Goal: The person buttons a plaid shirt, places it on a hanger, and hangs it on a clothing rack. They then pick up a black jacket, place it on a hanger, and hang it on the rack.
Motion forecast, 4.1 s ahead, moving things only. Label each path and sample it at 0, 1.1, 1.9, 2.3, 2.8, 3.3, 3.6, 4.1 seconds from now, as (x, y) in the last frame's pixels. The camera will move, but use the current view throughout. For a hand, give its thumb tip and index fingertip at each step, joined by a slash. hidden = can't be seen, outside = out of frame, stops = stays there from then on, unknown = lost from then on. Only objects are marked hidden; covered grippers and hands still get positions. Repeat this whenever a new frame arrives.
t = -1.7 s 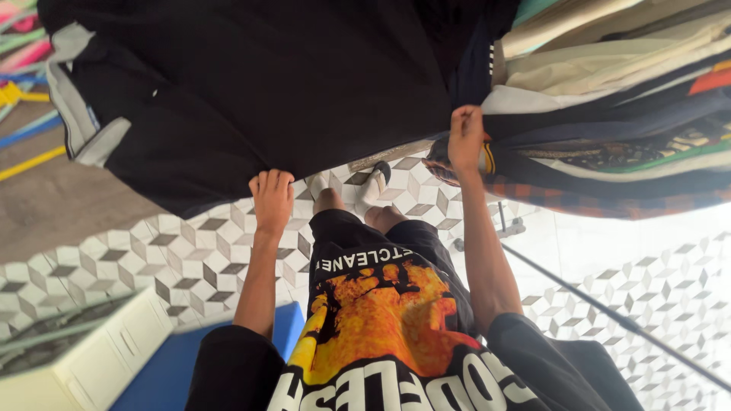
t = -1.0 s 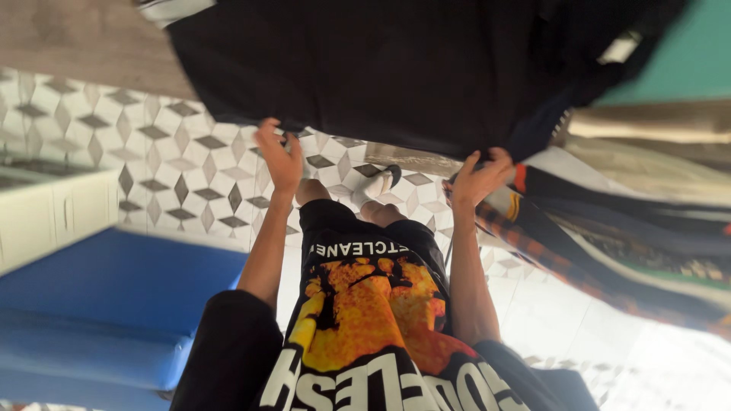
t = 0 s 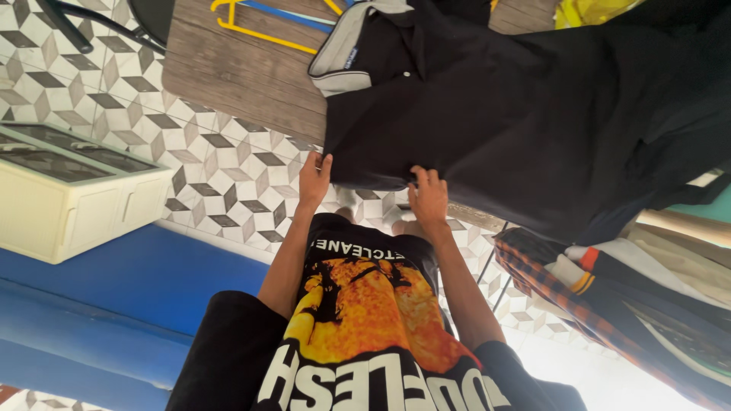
black polo shirt with grey collar: (480, 126) (502, 127) (512, 129) (509, 142) (511, 140) (506, 139) (499, 135) (511, 136)
left hand: (331, 155)/(323, 162) (356, 113)/(356, 106) (355, 128)/(343, 126) (351, 130)/(335, 127) (337, 130)/(343, 127) (347, 115)/(344, 113) (344, 135)/(347, 114) (356, 139)/(354, 124)
right hand: (410, 186)/(412, 172) (415, 126)/(416, 124) (385, 131)/(391, 120) (402, 61)/(400, 43) (410, 27)/(410, 27) (365, 85)/(364, 78) (369, 98)/(365, 83) (380, 130)/(384, 120)

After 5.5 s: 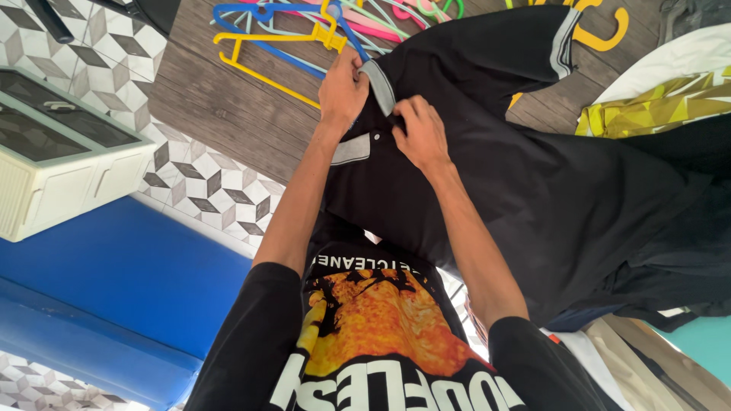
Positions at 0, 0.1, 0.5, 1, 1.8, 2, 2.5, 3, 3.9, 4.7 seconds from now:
black polo shirt with grey collar: (485, 171) (486, 172) (488, 173) (492, 159) (480, 153) (481, 159) (482, 178) (465, 190) (477, 205) (513, 228)
yellow plastic hanger: (303, 63) (303, 63) (303, 63) (318, 66) (311, 66) (302, 72) (277, 87) (240, 103) (320, 161) (393, 185)
left hand: (363, 75)/(357, 67) (363, 73)/(357, 68) (363, 74)/(358, 67) (367, 80)/(364, 59) (292, 47)/(305, 36) (288, 54)/(297, 45) (264, 67)/(271, 56) (200, 101)/(207, 83) (285, 178)/(295, 155) (362, 193)/(374, 177)
right hand: (399, 127)/(399, 113) (401, 129)/(400, 116) (399, 140)/(397, 132) (403, 142)/(402, 138) (357, 124)/(367, 119) (353, 122)/(371, 120) (354, 133)/(363, 127) (340, 180)/(340, 162) (379, 166)/(390, 158) (451, 178)/(457, 176)

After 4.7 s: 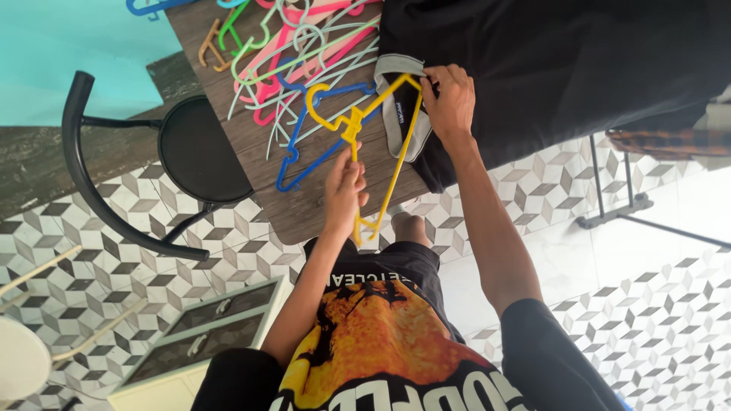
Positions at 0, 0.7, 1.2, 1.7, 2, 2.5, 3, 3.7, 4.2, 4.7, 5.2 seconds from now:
black polo shirt with grey collar: (520, 63) (533, 40) (550, 28) (553, 60) (553, 70) (546, 75) (552, 78) (553, 68) outside outside outside
yellow plastic hanger: (371, 137) (408, 73) (418, 63) (435, 55) (437, 56) (434, 57) (433, 57) (426, 70) (432, 13) outside outside
left hand: (357, 164)/(360, 144) (401, 97)/(401, 84) (417, 94)/(414, 81) (416, 83)/(416, 69) (414, 77)/(413, 62) (408, 79)/(408, 64) (413, 80)/(410, 66) (419, 88)/(410, 74) (418, 54)/(416, 50) outside (400, 26)/(389, 18)
right hand: (423, 82)/(425, 75) (429, 60)/(432, 53) (430, 60)/(432, 51) (460, 107)/(465, 100) (426, 110)/(447, 87) (450, 122)/(471, 118) (452, 137)/(464, 134) (446, 134)/(466, 120) (444, 68)/(449, 59) outside outside

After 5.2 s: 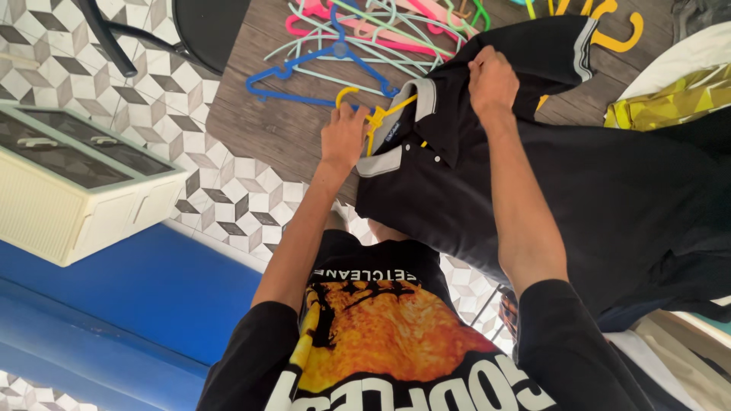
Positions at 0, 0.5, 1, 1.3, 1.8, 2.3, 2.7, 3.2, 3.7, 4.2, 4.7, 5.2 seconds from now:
black polo shirt with grey collar: (503, 177) (495, 171) (500, 179) (509, 181) (515, 194) (503, 189) (506, 174) (513, 169) (505, 174) (507, 170) (497, 169) (489, 167)
yellow plastic hanger: (383, 120) (343, 141) stops
left hand: (370, 127)/(366, 113) (353, 148)/(342, 139) (363, 161)/(358, 156) (368, 168)/(355, 162) (373, 197)/(364, 192) (366, 194)/(354, 179) (390, 149)/(384, 130) (391, 141)/(385, 134) (391, 134)/(382, 128) (389, 132)/(380, 128) (387, 128)/(375, 129) (386, 128)/(372, 131)
right hand: (472, 61)/(478, 61) (382, 100)/(380, 90) (357, 136)/(356, 129) (382, 118)/(365, 109) (453, 52)/(456, 49) (464, 46)/(454, 34) (397, 128)/(400, 118) (403, 120)/(410, 115) (397, 127)/(398, 127) (390, 133)/(394, 127) (384, 144)/(388, 133) (384, 138)/(385, 130)

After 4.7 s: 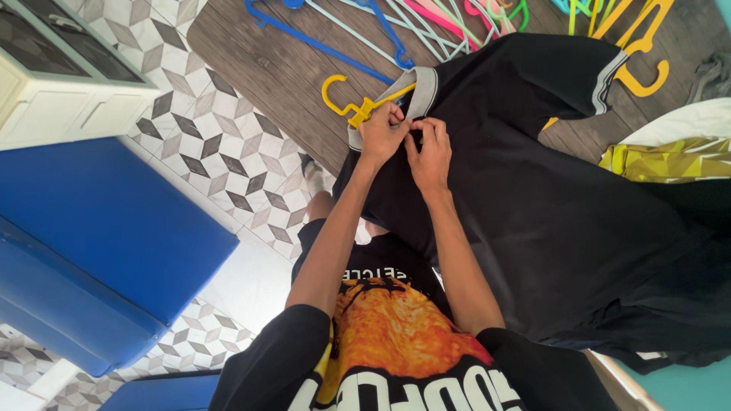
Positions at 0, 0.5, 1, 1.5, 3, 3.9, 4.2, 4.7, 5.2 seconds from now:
black polo shirt with grey collar: (503, 188) (494, 185) (491, 181) (489, 181) (493, 199) (490, 199) (490, 200) (489, 197) (492, 193)
left hand: (409, 120)/(398, 117) (407, 119)/(394, 118) (404, 117)/(393, 119) (407, 127)/(397, 119) (423, 148)/(423, 142) (422, 148)/(427, 137) (423, 147)/(425, 138) (424, 143)/(422, 138) (422, 140)/(422, 137)
right hand: (406, 136)/(415, 126) (408, 129)/(413, 123) (419, 156)/(431, 146) (423, 158)/(430, 149) (433, 143)/(432, 143) (429, 147)/(429, 147) (429, 145)/(428, 147) (426, 149)/(430, 148) (430, 151)/(428, 145)

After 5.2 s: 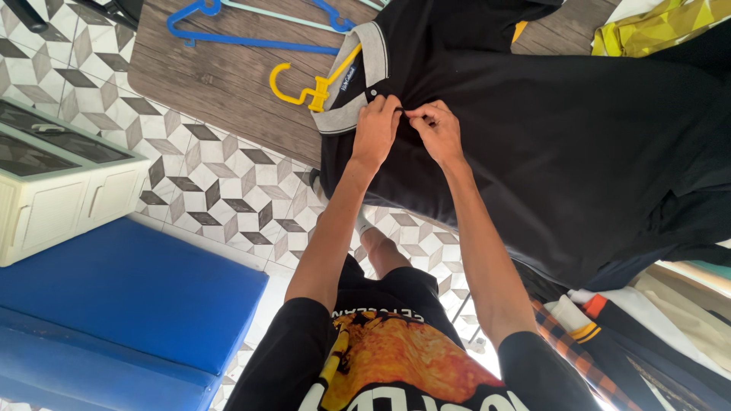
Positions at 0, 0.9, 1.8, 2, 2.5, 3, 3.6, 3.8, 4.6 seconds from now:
black polo shirt with grey collar: (491, 137) (495, 133) (476, 130) (452, 142) (411, 171) (391, 148) (415, 203) (426, 245) (448, 388)
yellow plastic hanger: (327, 91) (327, 91) (336, 91) (357, 95) (361, 79) (413, 15) (478, 201) (513, 276) outside
left hand: (400, 111)/(398, 108) (393, 134)/(401, 105) (340, 138)/(328, 124) (337, 138)/(332, 124) (308, 89)/(293, 73) outside (420, 129)/(423, 116) (447, 185)/(453, 175) (501, 352)/(516, 358)
right hand: (413, 119)/(408, 114) (412, 102)/(415, 104) (407, 94)/(414, 83) (425, 63)/(430, 18) (477, 81)/(494, 59) (529, 128)/(531, 131) (498, 262)/(496, 260) (503, 314)/(503, 310) outside

